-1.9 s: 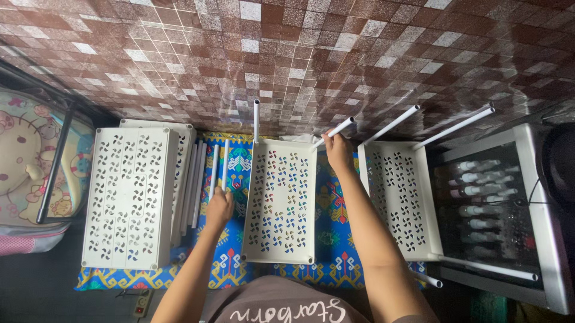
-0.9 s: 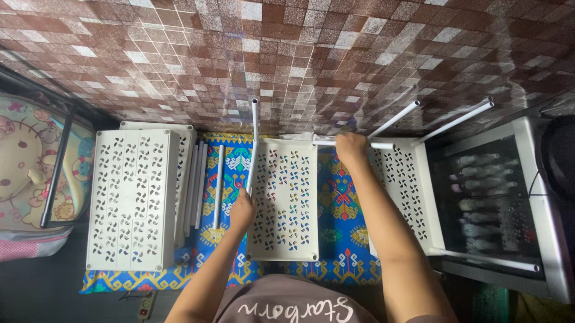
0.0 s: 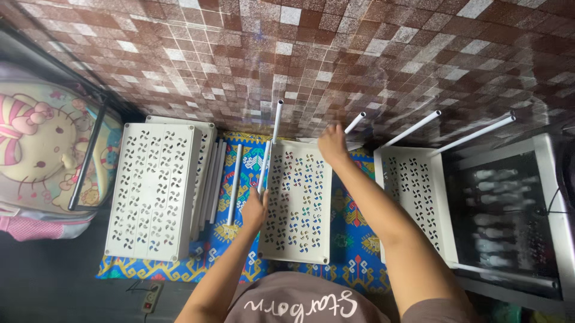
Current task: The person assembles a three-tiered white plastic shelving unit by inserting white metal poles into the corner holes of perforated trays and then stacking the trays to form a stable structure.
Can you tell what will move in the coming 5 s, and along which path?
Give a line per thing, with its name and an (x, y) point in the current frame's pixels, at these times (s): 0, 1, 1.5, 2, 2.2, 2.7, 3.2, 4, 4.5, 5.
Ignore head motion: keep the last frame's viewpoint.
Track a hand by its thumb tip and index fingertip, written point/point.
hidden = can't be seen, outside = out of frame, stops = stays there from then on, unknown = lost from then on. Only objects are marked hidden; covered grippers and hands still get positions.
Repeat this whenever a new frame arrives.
white metal pole: (348, 129) (332, 180) stops
white metal pole: (264, 168) (278, 261) (264, 272) (271, 246) (309, 255) (272, 256) (271, 238) (264, 250) (259, 261) (261, 257)
left hand: (265, 193)/(257, 196) (257, 266)/(259, 255) (257, 267)/(256, 258) (257, 267)/(257, 259) (257, 268)/(257, 259) (252, 252)/(257, 248) (253, 250)/(250, 248) (255, 258)/(255, 251) (259, 261)/(255, 253) (260, 256)/(255, 244)
right hand: (322, 139)/(324, 139) (271, 266)/(275, 263) (258, 278)/(263, 275) (265, 261)/(263, 257) (293, 262)/(288, 257) (263, 270)/(263, 264) (261, 264)/(260, 256) outside/(254, 322) (254, 291)/(261, 280) (254, 280)/(254, 278)

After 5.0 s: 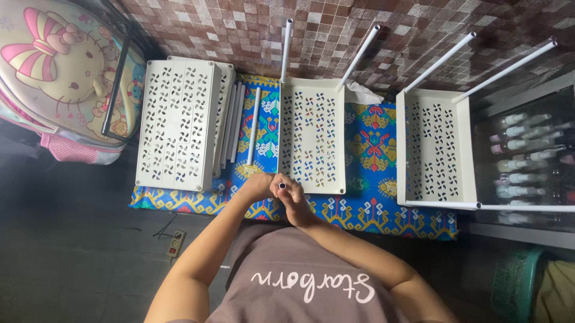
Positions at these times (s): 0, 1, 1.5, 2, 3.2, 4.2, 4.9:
white perforated tray: (312, 136) (308, 135) (308, 135) (312, 135) (311, 135) (307, 152) (335, 137)
white metal pole: (358, 57) (358, 57) (358, 57) (358, 57) (358, 57) (361, 71) outside
white metal pole: (282, 186) (278, 183) (278, 183) (276, 186) (279, 180) (272, 216) (240, 201)
white metal pole: (253, 126) (262, 120) (353, 120) (389, 188) (371, 187) (365, 206) (335, 170)
left hand: (280, 192)/(276, 182) (252, 152)/(245, 148) (281, 161)/(281, 141) (283, 194)/(284, 191) (282, 191)/(282, 189) (283, 218)/(284, 219) (298, 216)/(303, 210)
right hand: (279, 189)/(278, 194) (303, 146)/(293, 140) (349, 121)/(352, 106) (385, 179)/(376, 195) (383, 186)/(374, 193) (400, 199)/(396, 192) (437, 204)/(455, 201)

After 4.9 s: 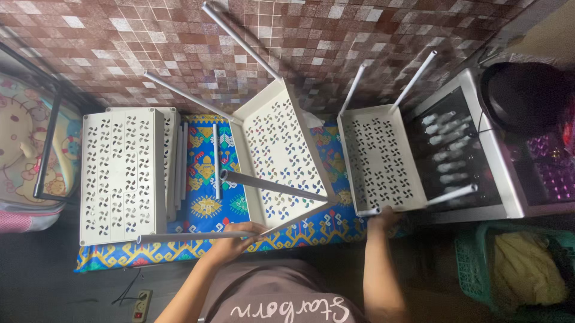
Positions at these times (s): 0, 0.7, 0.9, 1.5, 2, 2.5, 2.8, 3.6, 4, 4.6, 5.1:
white perforated tray: (280, 157) (282, 163) (282, 161) (280, 163) (275, 171) (273, 166) (279, 152) (271, 152) (264, 148) (276, 153) (282, 156)
white metal pole: (243, 41) (227, 75) (229, 83) (322, 89) (262, 77) (218, 96) (205, 101) (218, 90) (205, 92) (219, 93) (227, 96)
white metal pole: (198, 236) (210, 235) (220, 237) (241, 208) (238, 218) (233, 232) (230, 243) (211, 238) (211, 237) (220, 236) (222, 234)
white metal pole: (274, 187) (229, 204) (246, 226) (321, 213) (211, 220) (210, 239) (235, 226) (208, 221) (205, 221) (217, 223) (222, 227)
left hand: (260, 239)/(264, 232) (267, 236)/(268, 234) (266, 236)/(262, 229) (247, 225)/(228, 215) (231, 221)/(234, 234) (264, 233)/(270, 250) (293, 229)/(280, 215) (280, 221)/(270, 191) (278, 217)/(266, 187) (289, 222)/(277, 195) (292, 229)/(282, 202)
right hand: (388, 201)/(403, 195) (379, 210)/(409, 216) (376, 226)/(417, 239) (346, 231)/(344, 210) (347, 235)/(344, 226) (343, 234)/(342, 228) (338, 231)/(335, 223) (337, 223)/(343, 219) (337, 225)/(344, 222) (333, 225)/(338, 222) (328, 221)/(334, 218)

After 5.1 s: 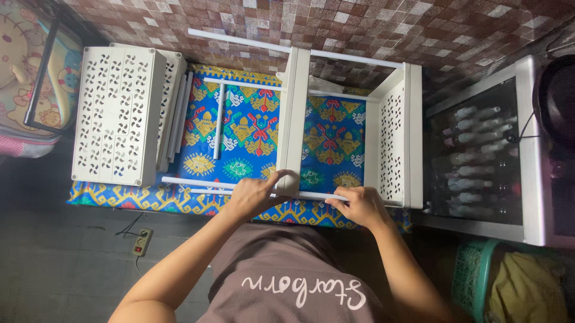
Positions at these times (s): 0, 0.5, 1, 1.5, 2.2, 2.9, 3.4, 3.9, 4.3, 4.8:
white perforated tray: (293, 122) (288, 129) (287, 132) (274, 115) (280, 112) (275, 168) (274, 178) (275, 173) (277, 134) (271, 166)
white wheeled tray with four poles: (394, 136) (389, 144) (387, 147) (407, 138) (414, 141) (413, 176) (418, 192) (420, 188) (390, 159) (372, 188)
white metal pole: (239, 40) (233, 45) (231, 43) (179, 40) (185, 33) (159, 97) (158, 122) (138, 159) (170, 195) (214, 221)
white metal pole: (216, 191) (229, 195) (240, 198) (212, 181) (180, 174) (240, 167) (238, 165) (207, 139) (221, 85) (219, 78)
white metal pole: (217, 185) (212, 195) (211, 199) (162, 161) (165, 155) (171, 228) (177, 247) (183, 265) (161, 210) (229, 109)
left hand: (289, 200)/(283, 171) (288, 205)/(278, 168) (285, 136)/(285, 116) (265, 183)/(271, 170) (278, 173)/(251, 147) (247, 157)/(230, 101) (264, 139)/(257, 116) (270, 197)/(244, 168) (254, 219)/(245, 199) (250, 130)/(241, 119)
right hand: (327, 200)/(335, 198) (317, 210)/(327, 206) (391, 139)/(410, 127) (378, 187)/(418, 179) (321, 177)/(315, 159) (345, 256)/(329, 218) (374, 147)/(352, 130) (380, 211)/(362, 179) (338, 226)/(327, 209) (330, 130)/(330, 115)

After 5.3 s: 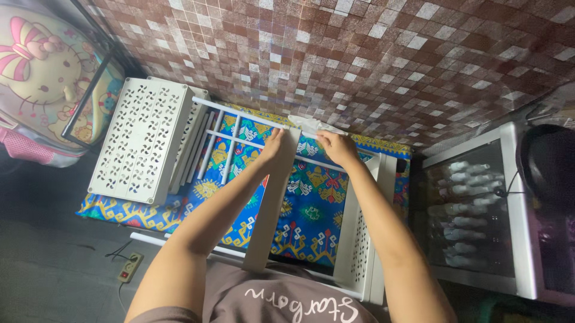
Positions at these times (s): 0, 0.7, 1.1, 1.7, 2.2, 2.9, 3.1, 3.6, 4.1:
white perforated tray: (272, 199) (277, 178) (340, 181) (461, 189) (463, 184) stops
white wheeled tray with four poles: (364, 229) (369, 216) (411, 222) (381, 200) (390, 195) stops
white perforated tray: (140, 141) (140, 141) (140, 141) (140, 141) (140, 141) (154, 142) (157, 138) (157, 113) (270, 168)
white metal pole: (216, 249) (198, 237) (215, 227) (496, 283) (462, 274) stops
white metal pole: (241, 114) (239, 105) (342, 53) (528, 81) (501, 85) stops
white metal pole: (238, 140) (242, 135) (271, 89) (454, 61) (432, 65) stops
white metal pole: hidden (229, 144) (229, 144) (229, 144) (229, 144) (235, 146) (241, 147) (276, 159) (348, 176)
left hand: (283, 127)/(289, 127) (183, 135)/(180, 117) (125, 143)/(128, 133) (180, 295)/(233, 270) (230, 235)/(246, 221) (108, 191)/(120, 192) (114, 186)/(125, 187) (148, 179)/(127, 167) (272, 231)/(278, 226)
right hand: (317, 138)/(317, 133) (245, 267)/(243, 255) (344, 257)/(361, 259) (552, 274)/(526, 270) (467, 222)/(465, 222) (234, 156)/(243, 142) (238, 159)/(248, 142) (274, 174)/(284, 158) (335, 193)/(349, 185)

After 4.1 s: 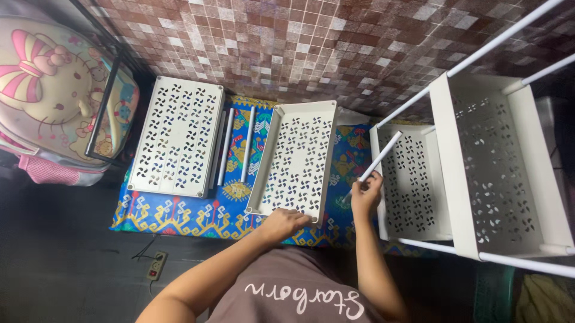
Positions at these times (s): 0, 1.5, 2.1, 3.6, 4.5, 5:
white perforated tray: (295, 163) (304, 171) (302, 171) (295, 174) stops
white metal pole: (374, 165) (362, 107) (368, 118) (346, 101) stops
white metal pole: (248, 144) (248, 144) (248, 144) (296, 93) (319, 98) (288, 95)
left hand: (302, 226)/(308, 221) (269, 184)/(279, 167) (269, 185)/(279, 166) (266, 175)/(261, 165) (268, 174)/(265, 163) (267, 173)/(265, 163)
right hand: (358, 183)/(371, 174) (348, 115)/(351, 115) (357, 118)/(357, 122) (287, 95)/(290, 96) (299, 102)/(303, 104) (280, 109)/(278, 110)

